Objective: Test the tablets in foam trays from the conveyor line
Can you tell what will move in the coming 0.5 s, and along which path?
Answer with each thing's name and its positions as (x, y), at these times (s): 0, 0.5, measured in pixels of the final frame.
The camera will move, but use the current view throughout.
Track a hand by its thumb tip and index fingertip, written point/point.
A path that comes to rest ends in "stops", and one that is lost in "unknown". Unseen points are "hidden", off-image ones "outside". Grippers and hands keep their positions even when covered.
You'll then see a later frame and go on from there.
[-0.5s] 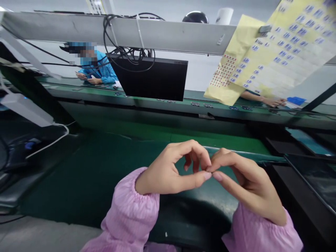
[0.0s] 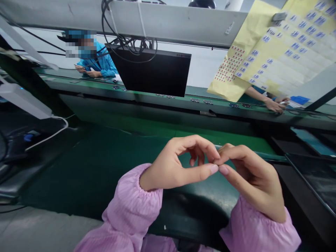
left hand: (219, 168)/(217, 163) (221, 163)/(226, 161)

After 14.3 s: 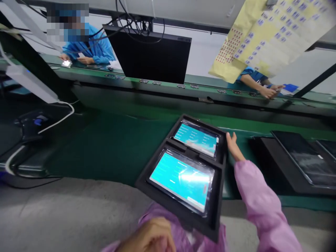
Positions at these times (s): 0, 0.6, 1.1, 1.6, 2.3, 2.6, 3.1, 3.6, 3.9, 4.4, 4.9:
black foam tray: (176, 154) (192, 167) (192, 168) (192, 166) (190, 165) stops
tablet with white menu text: (182, 142) (189, 140) stops
tablet with green menu text: (163, 155) (192, 189) stops
left hand: (167, 223)/(168, 236) (162, 172)/(157, 156) (166, 153)/(159, 143) unknown

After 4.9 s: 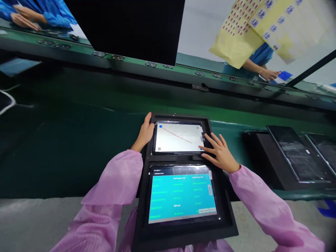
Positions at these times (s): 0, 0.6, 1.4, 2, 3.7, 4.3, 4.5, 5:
left hand: (153, 125)/(151, 112) (153, 124)/(151, 112) (153, 124)/(152, 112) (152, 124)/(154, 114) (149, 116)/(156, 118) (148, 117)/(156, 117) (150, 116)/(156, 117) (151, 115)/(157, 114)
right hand: (202, 154)/(198, 147) (196, 136)/(197, 127) (159, 164)/(157, 149) (178, 149)/(175, 138) (180, 160)/(181, 140) (162, 169)/(158, 150) (177, 158)/(174, 147) (186, 149)/(183, 138)

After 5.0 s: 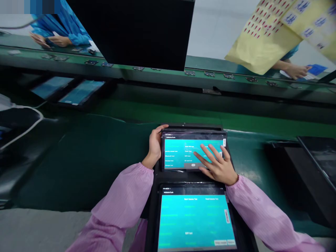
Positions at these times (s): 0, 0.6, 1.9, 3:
left hand: (160, 129)/(167, 126) (155, 147)/(167, 143) (153, 138)/(168, 135) (175, 128)/(172, 137)
right hand: (199, 167)/(195, 153) (187, 180)/(182, 169) (211, 170)/(205, 162) (215, 222)/(206, 200)

